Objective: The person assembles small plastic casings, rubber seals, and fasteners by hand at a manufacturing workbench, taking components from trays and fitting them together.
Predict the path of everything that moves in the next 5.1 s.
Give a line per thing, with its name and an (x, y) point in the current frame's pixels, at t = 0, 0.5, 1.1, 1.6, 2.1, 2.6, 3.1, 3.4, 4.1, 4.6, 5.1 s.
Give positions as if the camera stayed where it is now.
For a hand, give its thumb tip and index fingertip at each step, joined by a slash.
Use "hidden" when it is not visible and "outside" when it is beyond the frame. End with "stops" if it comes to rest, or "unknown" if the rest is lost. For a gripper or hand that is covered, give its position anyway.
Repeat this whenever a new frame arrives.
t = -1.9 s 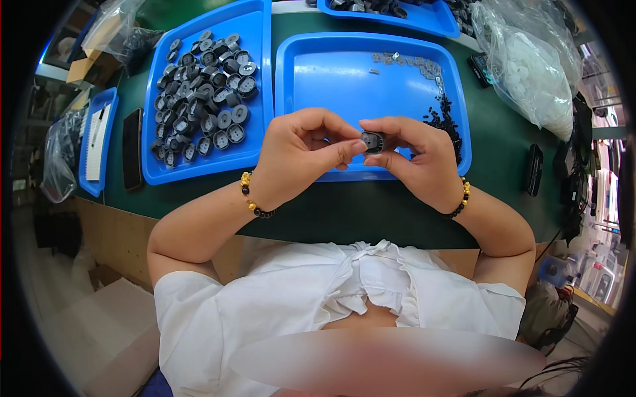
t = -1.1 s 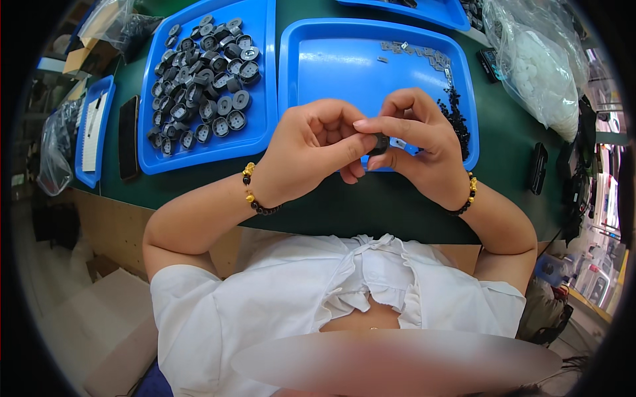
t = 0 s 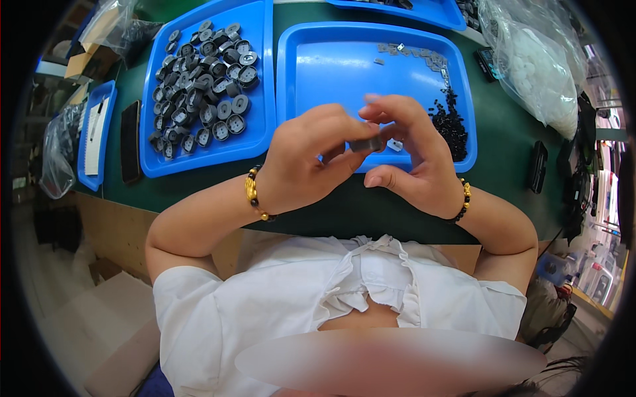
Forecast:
dark grey round plastic casing: (365, 144) (383, 138) (369, 154) (326, 121) hidden hidden hidden hidden hidden hidden hidden
dark grey round plastic casing: hidden hidden hidden hidden outside (421, 17) (395, 123) (388, 120) (397, 138) (400, 130) (390, 135)
small white plastic insert: hidden hidden hidden hidden (307, 154) (321, 145) (336, 135) (349, 133) hidden hidden (368, 137)
left hand: (355, 149)/(366, 127) (361, 134)/(360, 104) (367, 152)/(361, 123) (328, 129)/(336, 110) (266, 58)/(273, 50) (303, 149)/(328, 145) (336, 149)/(344, 138) (358, 138)/(359, 136) (373, 146)/(382, 146) (371, 142)/(378, 136) (361, 141)/(363, 127)
right hand: (362, 175)/(352, 127) (382, 150)/(386, 97) (376, 153)/(362, 129) (372, 141)/(354, 109) (398, 6)/outside (417, 30)/(412, 5) (387, 143)/(390, 105) (386, 145)/(383, 118) (390, 155)/(388, 135) (389, 152)/(380, 113) (385, 152)/(388, 121)

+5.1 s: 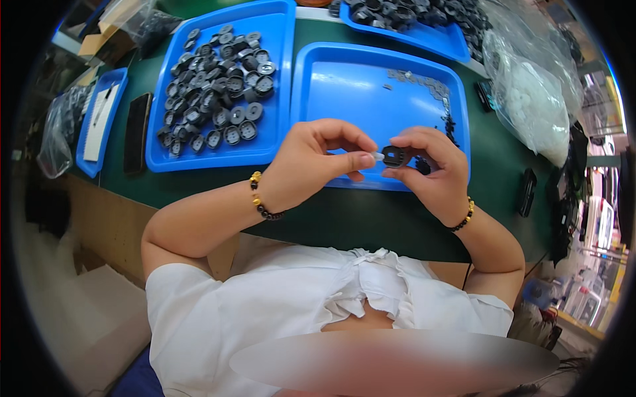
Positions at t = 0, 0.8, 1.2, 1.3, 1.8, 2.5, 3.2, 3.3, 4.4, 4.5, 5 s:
dark grey round plastic casing: (395, 156) (379, 168) (374, 174) (375, 174) (382, 176) (386, 172) (370, 164) (364, 152) hidden hidden hidden
dark grey round plastic casing: hidden hidden hidden hidden hidden hidden hidden hidden (410, 15) (418, 17) (433, 122)
small white plastic insert: (378, 156) (376, 159) (379, 165) (380, 167) (384, 176) hidden hidden hidden hidden hidden hidden
left hand: (370, 159)/(372, 147) (377, 168)/(363, 160) (373, 171)/(374, 163) (375, 174)/(377, 163) (377, 178)/(386, 168) (369, 169)/(388, 152) (361, 155)/(366, 131) (354, 143)/(360, 123) (393, 185)/(401, 175) (389, 181)/(395, 172) (375, 159)/(394, 160)
right hand: (388, 172)/(395, 143) (379, 175)/(382, 159) (377, 179)/(379, 164) (374, 184)/(377, 165) (380, 197)/(383, 164) (375, 190)/(379, 144) (372, 182)/(373, 150) (373, 181)/(374, 147) (413, 18)/(409, 12) (417, 21)/(413, 13) (419, 127)/(409, 108)

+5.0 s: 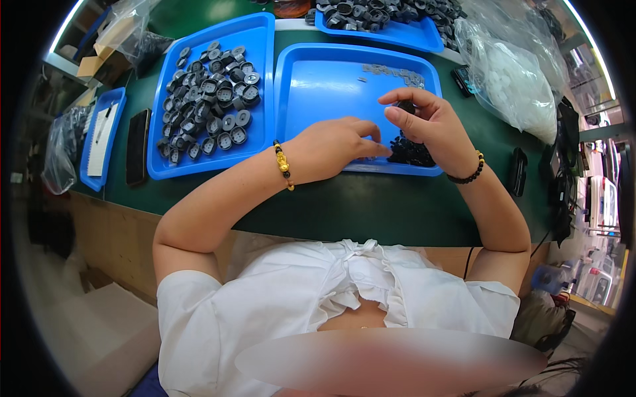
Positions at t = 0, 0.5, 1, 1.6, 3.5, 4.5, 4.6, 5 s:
dark grey round plastic casing: (404, 108) (388, 119) (369, 144) (367, 147) (272, 170) (181, 167) (215, 164) (300, 164)
left hand: (358, 152)/(375, 151) (344, 135)/(353, 118) (344, 144)/(351, 135) (346, 148)/(345, 142) (259, 147)/(274, 138) (190, 172)/(181, 157) (216, 170)/(210, 148) (291, 171)/(300, 146)
right hand: (391, 115)/(381, 99) (389, 132)/(378, 102) (372, 160)/(361, 132) (367, 162)/(363, 131) (373, 158)/(368, 144) (364, 172)/(359, 169) (363, 174)/(357, 173) (362, 180)/(354, 177)

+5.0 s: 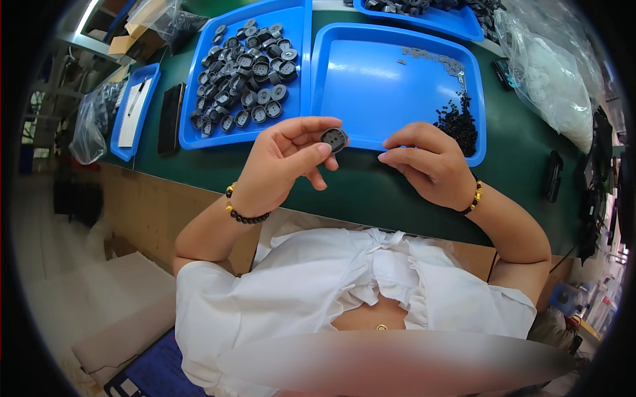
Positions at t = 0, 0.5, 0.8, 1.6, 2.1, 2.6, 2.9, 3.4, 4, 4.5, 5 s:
dark grey round plastic casing: (334, 140) (330, 128) (235, 31) hidden hidden hidden hidden hidden hidden hidden hidden
pile of dark grey casings: (242, 75) (242, 75) (242, 75) (245, 70) (236, 68) (251, 50) (258, 46) (248, 40) (246, 50) stops
left hand: (324, 146)/(335, 122) (329, 131)/(333, 115) (240, 39)/(241, 23) (258, 61)/(262, 31) (218, 58)/(214, 27) (243, 74)/(226, 42) (267, 52)/(261, 35) (266, 68)/(272, 55) (385, 97)/(394, 83) (387, 164)/(412, 140) (406, 187)/(446, 150)
right hand: (396, 162)/(389, 158) (394, 165)/(389, 160) (392, 164)/(389, 161) (390, 166)/(387, 164) (389, 165)/(386, 163) (391, 164)/(386, 163) (391, 166)/(386, 164) (396, 164)/(384, 159) (501, 69)/(499, 64) (533, 52)/(542, 50) (528, 62)/(535, 55)

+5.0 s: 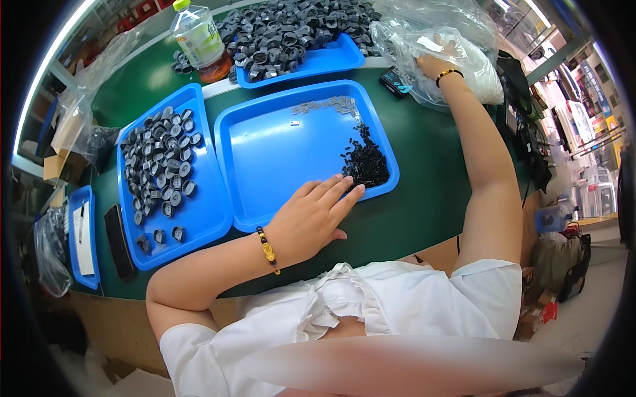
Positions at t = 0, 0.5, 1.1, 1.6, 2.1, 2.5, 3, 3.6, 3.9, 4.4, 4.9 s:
handful of white plastic inserts: hidden hidden (419, 53) (270, 154) (253, 182) (256, 163) (278, 183) (279, 188) (258, 163) stops
left hand: (340, 233)/(361, 187) (329, 216)/(357, 190) (333, 213)/(358, 190) (351, 247)/(371, 233) (355, 253)/(355, 246) (308, 201)/(313, 188) (276, 184)/(277, 160) (291, 180)/(285, 163) (276, 174)/(278, 166) (276, 177)/(275, 171) (286, 173)/(281, 171)
right hand: (413, 55)/(418, 44) (427, 46)/(430, 40) (418, 61)/(414, 53) (278, 162)/(266, 155) (242, 190)/(240, 168) (292, 150)/(277, 135) (300, 138)/(293, 133) (337, 108)/(329, 103) (354, 109)/(348, 104) (351, 144)/(347, 140) (345, 136)/(343, 136)

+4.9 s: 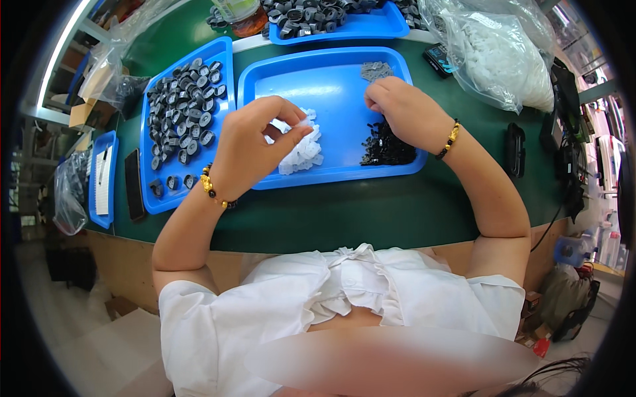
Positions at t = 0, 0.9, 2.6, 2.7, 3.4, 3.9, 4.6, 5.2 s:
small white plastic insert: (306, 124) (323, 143) (316, 137) (318, 141) (328, 144) (327, 151) (320, 149) (328, 144)
tiny black pin: hidden (342, 145) (332, 144) (330, 147) (327, 148) (328, 153) (324, 150) (329, 143)
left hand: (304, 134)/(299, 131) (319, 156)/(317, 129) (315, 148)/(324, 121) (314, 149)/(323, 120) (319, 155)/(320, 136) (317, 163)/(315, 148) (320, 153)/(331, 141) (322, 151)/(332, 131)
right hand: (378, 106)/(377, 106) (349, 150)/(343, 144) (346, 146)/(346, 140) (344, 147)/(344, 142) (342, 150)/(341, 144) (338, 163)/(339, 153) (390, 73)/(390, 67) (388, 62)/(387, 59)

